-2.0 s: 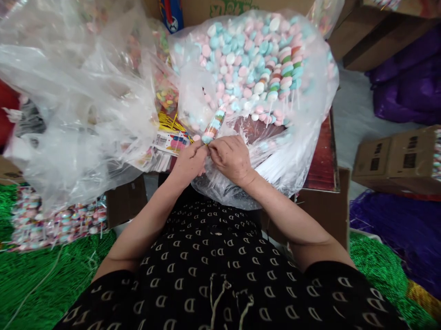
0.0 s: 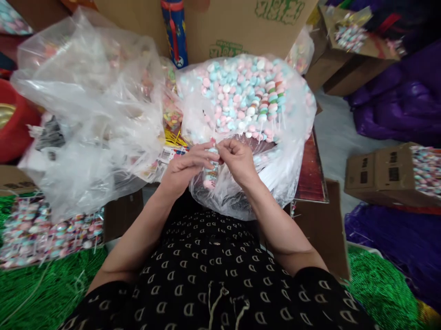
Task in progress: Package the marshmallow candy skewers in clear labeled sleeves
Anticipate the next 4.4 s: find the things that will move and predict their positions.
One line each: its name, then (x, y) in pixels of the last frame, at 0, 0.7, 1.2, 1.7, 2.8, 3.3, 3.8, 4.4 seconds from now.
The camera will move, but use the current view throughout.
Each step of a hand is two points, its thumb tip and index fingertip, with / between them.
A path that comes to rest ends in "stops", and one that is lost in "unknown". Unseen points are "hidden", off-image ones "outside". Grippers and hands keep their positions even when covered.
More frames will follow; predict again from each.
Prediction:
sleeved marshmallow skewer: (212, 171) (207, 165) (212, 156) (200, 149) (228, 162) (322, 204) hidden hidden
gold twist tie: (216, 148) (217, 145) (218, 150) (207, 173) hidden hidden hidden hidden
left hand: (208, 165)/(212, 171) (203, 148)/(207, 152) (214, 163)/(215, 151) (212, 156)/(195, 123) (228, 168)/(233, 153) (227, 161)/(232, 149) (180, 150)/(180, 145) (176, 149)/(176, 154)
right hand: (213, 145)/(216, 151) (219, 146)/(216, 149) (219, 149)/(219, 153) (207, 169)/(208, 174) (232, 158)/(230, 155) (350, 197)/(344, 205) unknown

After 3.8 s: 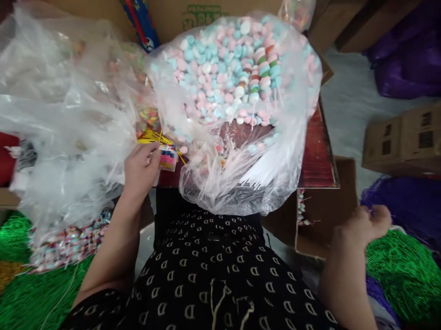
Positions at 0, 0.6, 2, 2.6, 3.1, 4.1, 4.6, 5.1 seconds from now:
clear labeled sleeve: (163, 157) (163, 157) (164, 158) (176, 153) (197, 160) (207, 158) (207, 153) (188, 143)
left hand: (161, 151)/(163, 145) (160, 150)/(162, 155) (162, 154)/(161, 149) (171, 151)/(173, 152) (201, 161)/(199, 160) (200, 160)/(196, 157) (197, 147)/(196, 150) (180, 144)/(177, 152)

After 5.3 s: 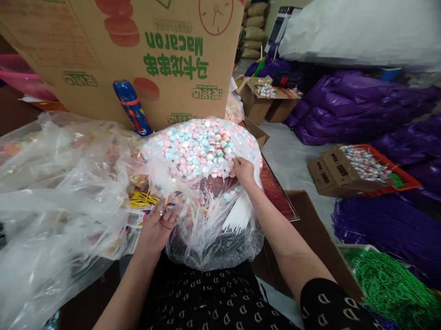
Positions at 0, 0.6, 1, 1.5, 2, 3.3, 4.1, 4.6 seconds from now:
clear labeled sleeve: (171, 201) (168, 204) (176, 206) (180, 206) (183, 206) (184, 204) (177, 198) (181, 183)
pastel marshmallow skewer: (228, 153) (219, 172) (213, 199) (216, 203) (214, 205) (190, 207) (179, 200) (183, 185)
left hand: (166, 205)/(163, 207) (166, 202)/(164, 206) (171, 205)/(166, 208) (172, 204)/(170, 205) (169, 203)/(166, 206) (163, 200)/(171, 186) (195, 201)/(196, 199) (196, 207)/(198, 213)
right hand: (233, 160)/(230, 165) (237, 190)/(235, 190) (239, 208)/(235, 209) (245, 211)/(240, 209) (242, 211)/(238, 212) (217, 221)/(213, 222) (200, 222)/(195, 225) (203, 219)/(199, 220)

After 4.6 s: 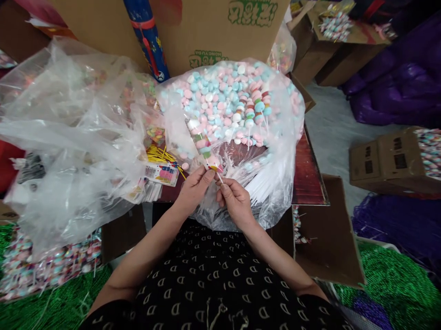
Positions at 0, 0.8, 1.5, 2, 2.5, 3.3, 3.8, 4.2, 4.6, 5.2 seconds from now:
clear labeled sleeve: (200, 141) (206, 152) (201, 153) (197, 151) (234, 170) (187, 167) (146, 151) (147, 152) (154, 150) (151, 149)
pastel marshmallow skewer: (202, 144) (207, 154) (202, 155) (198, 154) (234, 170) (187, 167) (147, 153) (148, 154) (154, 152) (152, 150)
left hand: (214, 171)/(215, 177) (217, 180)/(214, 188) (217, 166)/(220, 173) (214, 167)/(210, 184) (236, 196)/(226, 210) (188, 173)/(187, 181) (153, 163)/(160, 176) (153, 163)/(160, 177) (159, 164)/(165, 177) (159, 163)/(164, 175)
right hand: (221, 184)/(214, 184) (221, 184)/(215, 170) (216, 189)/(209, 178) (215, 188)/(208, 188) (229, 179)/(215, 173) (188, 169)/(189, 171) (186, 174)/(185, 173) (188, 171)/(187, 174) (186, 173)/(184, 173) (181, 176)/(180, 177)

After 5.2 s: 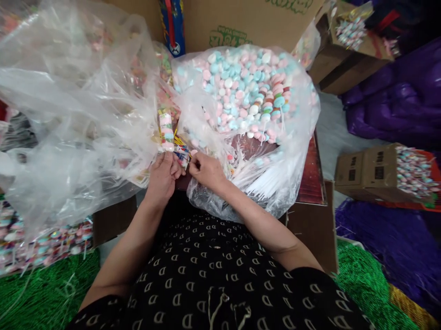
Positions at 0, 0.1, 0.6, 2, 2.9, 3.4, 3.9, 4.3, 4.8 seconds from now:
clear labeled sleeve: (166, 129) (172, 131) (200, 138) (222, 151) (215, 143) (242, 155) (227, 167) (220, 163) (216, 181)
pastel marshmallow skewer: (166, 131) (172, 133) (199, 140) (221, 153) (215, 145) (241, 155) (227, 167) (220, 163) (216, 179)
gold twist tie: (185, 148) (188, 147) (196, 159) (213, 167) (211, 162) (220, 167) (223, 157) (226, 146) (218, 157)
left hand: (172, 146)/(176, 160) (178, 148)/(180, 162) (196, 160)/(195, 169) (212, 157)/(210, 181) (216, 164)/(212, 172) (215, 164)/(209, 142) (212, 161)/(217, 147) (216, 160)/(225, 181) (212, 155)/(210, 189)
right hand: (191, 163)/(189, 164) (194, 159)/(193, 162) (198, 162)/(195, 164) (212, 165)/(212, 171) (215, 165)/(210, 169) (220, 166)/(221, 171) (237, 148)/(230, 153) (230, 151)/(224, 157) (224, 161)/(220, 167)

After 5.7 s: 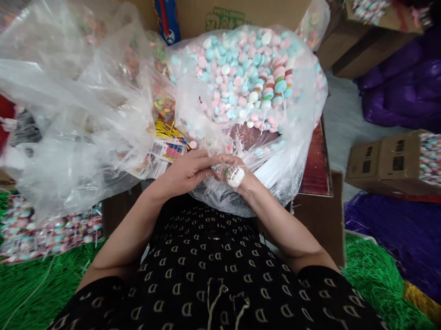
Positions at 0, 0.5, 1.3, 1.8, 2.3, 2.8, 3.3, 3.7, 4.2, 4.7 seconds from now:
clear labeled sleeve: (233, 175) (211, 186) (212, 180) (221, 186) (243, 191) (320, 223) hidden hidden hidden hidden
pastel marshmallow skewer: (233, 175) (212, 184) (212, 178) (222, 185) (244, 189) (321, 222) hidden hidden hidden hidden
gold twist tie: (213, 162) (216, 158) (220, 158) (234, 165) (256, 172) hidden hidden hidden hidden hidden
clear labeled sleeve: hidden hidden (172, 149) (172, 149) (172, 149) (172, 149) (172, 149) (175, 151) (174, 152) (220, 152)
left hand: (219, 171)/(223, 169) (217, 170)/(223, 170) (220, 173)/(223, 165) (229, 179)/(228, 183) unknown
right hand: (208, 166)/(217, 170) (222, 161)/(216, 165) (224, 166)/(219, 159) (233, 169)/(229, 167) (260, 171)/(247, 172) (338, 208)/(340, 208) (277, 177)/(265, 172) (251, 178)/(240, 174) (246, 178)/(236, 176) (220, 163)/(215, 148)

